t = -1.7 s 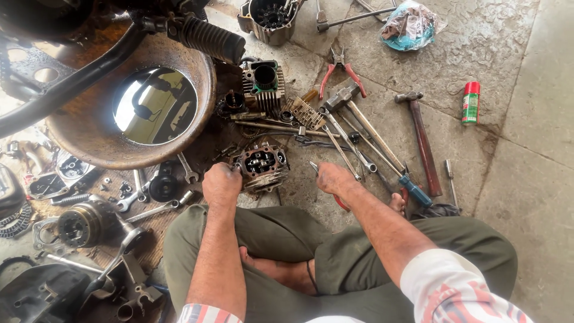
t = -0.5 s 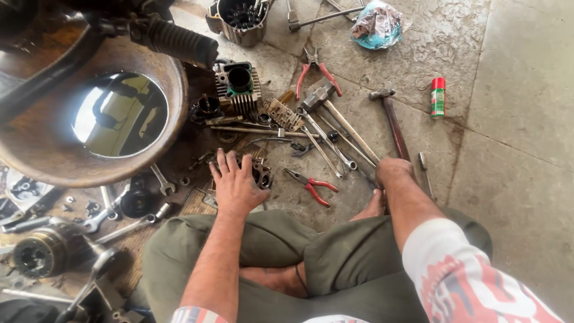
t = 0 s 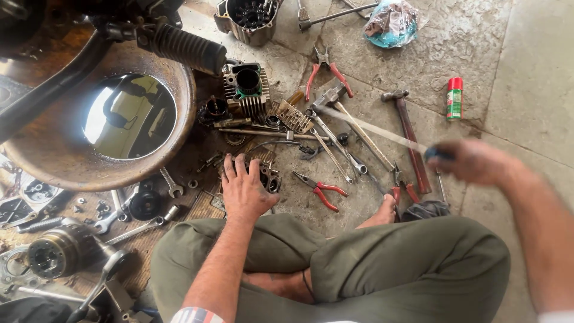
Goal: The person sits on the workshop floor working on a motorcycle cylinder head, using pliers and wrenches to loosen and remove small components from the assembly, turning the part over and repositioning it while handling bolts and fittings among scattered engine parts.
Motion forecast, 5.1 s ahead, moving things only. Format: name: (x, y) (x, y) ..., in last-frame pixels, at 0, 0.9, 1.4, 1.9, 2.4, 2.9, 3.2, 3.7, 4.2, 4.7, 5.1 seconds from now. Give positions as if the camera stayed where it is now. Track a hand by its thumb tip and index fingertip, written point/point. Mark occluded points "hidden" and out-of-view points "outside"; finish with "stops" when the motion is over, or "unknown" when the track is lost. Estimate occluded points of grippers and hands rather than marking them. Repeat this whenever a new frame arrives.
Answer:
motorcycle cylinder head: (256, 179) (262, 172) (261, 169) (259, 168) (258, 168) (259, 166) (258, 164) (260, 145) (259, 164) (262, 168) (251, 164)
long blue-handled screwdriver: (395, 139) (359, 178) (360, 180) (360, 185) (358, 195) (359, 209) (357, 216) (353, 189) (388, 149) (393, 162) (393, 162)
left hand: (275, 197)/(255, 162) (274, 197)/(255, 160) (275, 197)/(256, 159) (275, 196)/(257, 160) (277, 195)/(257, 159) (279, 195)/(259, 159) (280, 194)/(260, 158) (286, 185)/(258, 149) (282, 185)/(254, 151) (250, 173)/(237, 155) (258, 171)/(248, 172)
right hand: (426, 166)/(432, 164) (382, 191)/(395, 203) (382, 191)/(399, 206) (380, 195)/(389, 209) (377, 207)/(388, 223) (380, 224)/(395, 239) (384, 236)/(389, 246) (375, 221)/(378, 231) (409, 172)/(411, 167) (406, 164)/(408, 159) (278, 168)/(282, 165)

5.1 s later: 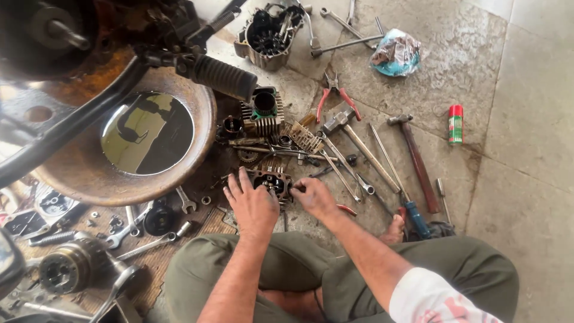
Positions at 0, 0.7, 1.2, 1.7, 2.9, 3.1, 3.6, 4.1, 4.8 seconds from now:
small metal rocker arm: hidden hidden (246, 167) (246, 164) (312, 195) (313, 194) (311, 193) (312, 205) (294, 244)
short steel rocker shaft: hidden hidden (307, 158) hidden (326, 193) (327, 192) (325, 193) (324, 203) (325, 229)
left hand: (274, 193)/(263, 194) (279, 180)/(267, 189) (248, 169)/(246, 173) (241, 167)/(243, 163) (312, 201)/(314, 193) (310, 199)/(313, 192) (312, 198)/(313, 190) (307, 209)/(312, 204) (283, 251)/(288, 239)
right hand: (292, 190)/(295, 187) (288, 189)/(285, 191) (298, 164)/(298, 168) (283, 147)/(284, 145) (335, 195)/(334, 185) (335, 192)/(334, 183) (325, 197)/(324, 189) (327, 215)/(325, 200) (320, 259)/(331, 249)

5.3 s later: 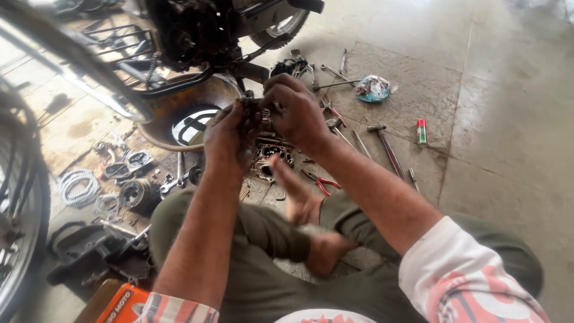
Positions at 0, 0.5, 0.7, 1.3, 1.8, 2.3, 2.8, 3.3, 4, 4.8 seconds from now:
small metal rocker arm: (250, 107) (268, 128) (265, 145) (259, 156) (263, 157) (260, 150) (232, 156) (223, 170) stops
short steel rocker shaft: (262, 104) (280, 123) (273, 142) (266, 147) (270, 134) (267, 140) (301, 131) (296, 145) (284, 166) (280, 168)
left hand: (235, 102)/(242, 102) (261, 122)/(263, 122) (260, 139)/(261, 139) (254, 151)/(257, 151) (254, 153)/(257, 155) (254, 144)/(256, 145) (233, 150)/(233, 152) (229, 167)/(222, 168) (265, 173)/(245, 170) (261, 177)/(243, 173)
right hand: (270, 107)/(264, 105) (290, 127)/(288, 126) (277, 148)/(276, 145) (271, 144)/(271, 150) (272, 141)/(272, 138) (273, 140)/(272, 147) (304, 127)/(306, 125) (300, 145)/(299, 144) (285, 162)/(286, 166) (279, 173)/(280, 169)

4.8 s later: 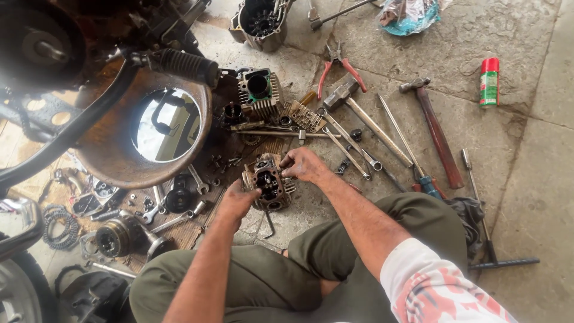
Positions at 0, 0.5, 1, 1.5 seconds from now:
motorcycle cylinder head: (268, 182) (262, 179) (257, 176) (254, 176)
left hand: (260, 191)/(237, 181) (253, 182)/(237, 168) (248, 179)/(236, 164) (246, 184)/(233, 164)
right hand: (283, 176)/(283, 167) (284, 170)/(281, 167) (279, 159)/(293, 169) (278, 166)/(277, 163)

